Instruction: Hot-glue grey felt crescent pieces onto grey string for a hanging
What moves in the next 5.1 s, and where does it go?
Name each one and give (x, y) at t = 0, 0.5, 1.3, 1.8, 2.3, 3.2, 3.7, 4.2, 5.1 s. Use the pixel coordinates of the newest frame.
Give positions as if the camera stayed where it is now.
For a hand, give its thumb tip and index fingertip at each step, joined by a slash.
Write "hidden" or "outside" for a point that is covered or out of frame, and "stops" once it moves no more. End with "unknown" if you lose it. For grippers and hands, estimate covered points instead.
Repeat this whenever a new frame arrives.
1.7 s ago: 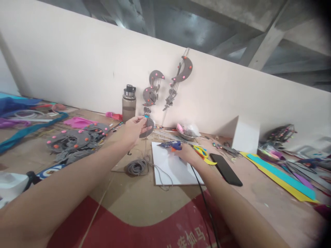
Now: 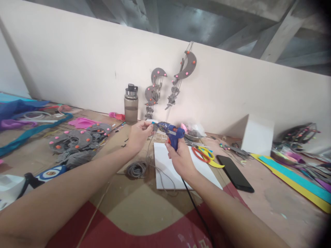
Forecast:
grey felt crescent: (153, 130) (151, 131) (158, 131) (161, 133) (162, 135) (163, 142) (165, 149) (166, 145) (164, 147)
blue hot glue gun: (172, 132) (179, 130) hidden hidden hidden (179, 154) hidden hidden hidden
left hand: (156, 125)/(154, 126) (154, 123)/(151, 125) (157, 129)/(160, 129) (164, 128)/(165, 132) (167, 130)/(164, 132) (168, 134)/(165, 135) (168, 140)/(165, 141) (170, 137)/(167, 138) (167, 140)/(166, 141)
right hand: (167, 143)/(168, 140) (173, 140)/(175, 137) (163, 133)/(168, 132) (166, 129)/(165, 132) (168, 130)/(167, 130) (168, 134)/(168, 135) (170, 141)/(170, 142) unknown

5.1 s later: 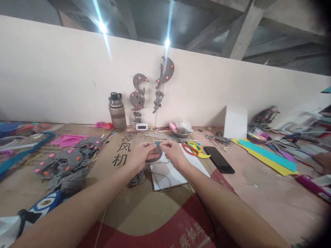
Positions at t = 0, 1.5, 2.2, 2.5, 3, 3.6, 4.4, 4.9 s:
grey felt crescent: (156, 152) (159, 151) (157, 151) (156, 152) (154, 152) (153, 149) (155, 144) (156, 145)

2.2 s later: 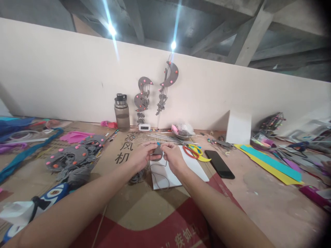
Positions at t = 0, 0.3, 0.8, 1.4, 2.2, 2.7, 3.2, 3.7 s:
grey felt crescent: (157, 152) (156, 152) (155, 152) (154, 149) (156, 145) (157, 146) (157, 149) (157, 148)
right hand: (161, 147)/(162, 148) (160, 146)/(162, 147) (159, 145)/(160, 146) (158, 143)/(160, 145) stops

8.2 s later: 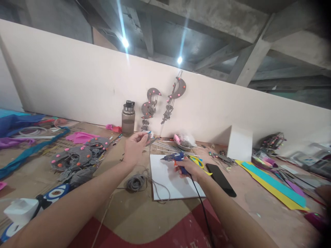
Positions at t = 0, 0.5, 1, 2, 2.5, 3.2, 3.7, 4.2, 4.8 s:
grey felt crescent: (150, 140) (155, 142) (156, 144) (157, 146) (156, 148) (155, 162) (150, 166) (156, 155) (153, 153)
blue hot glue gun: (177, 158) (183, 163) stops
left hand: (150, 134)/(149, 134) (154, 140)/(155, 138) (159, 140)/(157, 141) (159, 142)/(157, 144) (159, 143)/(157, 144) (156, 149)/(156, 150) (157, 148)/(156, 145) (160, 145)/(160, 149) (159, 142)/(158, 142)
right hand: (174, 165)/(178, 167) (155, 142)/(158, 140) (159, 143)/(159, 143) (161, 142)/(159, 144) (160, 143)/(160, 146) (156, 150)/(155, 143) (155, 149)/(150, 146) (158, 143)/(159, 146) (160, 144)/(162, 142)

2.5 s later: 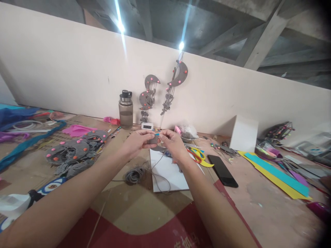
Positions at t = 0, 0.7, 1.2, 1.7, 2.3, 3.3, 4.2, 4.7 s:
grey felt crescent: (154, 141) (153, 155) (148, 159) (155, 148) (151, 146) (142, 125) (155, 132) (156, 142)
left hand: (157, 134)/(156, 136) (154, 141)/(154, 142) (155, 140)/(155, 137) (159, 137)/(158, 141) (158, 133)/(156, 134) (132, 116)/(129, 117) (152, 132)/(153, 128) (159, 133)/(157, 133)
right hand: (159, 135)/(158, 138) (154, 142)/(152, 135) (153, 142)/(148, 138) (156, 135)/(157, 138) (159, 136)/(161, 133) (142, 154)/(140, 156) (151, 138)/(157, 135) (162, 133)/(162, 132)

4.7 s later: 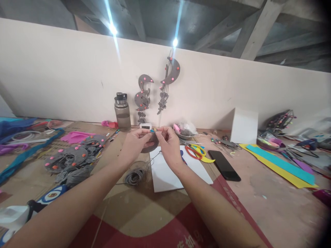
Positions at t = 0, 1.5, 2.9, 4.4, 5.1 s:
grey felt crescent: (152, 143) (152, 140) (142, 136) stops
blue hot glue gun: (182, 154) (182, 154) (174, 152) (161, 137) (162, 137)
left hand: (155, 133)/(153, 133) (155, 134)/(153, 135) (143, 129)/(140, 129) (146, 130)/(144, 131) (146, 131)/(144, 131)
right hand: (158, 133)/(158, 131) (155, 135)/(154, 136) (181, 160)/(180, 159) (159, 146)/(158, 140) (160, 146)/(160, 140)

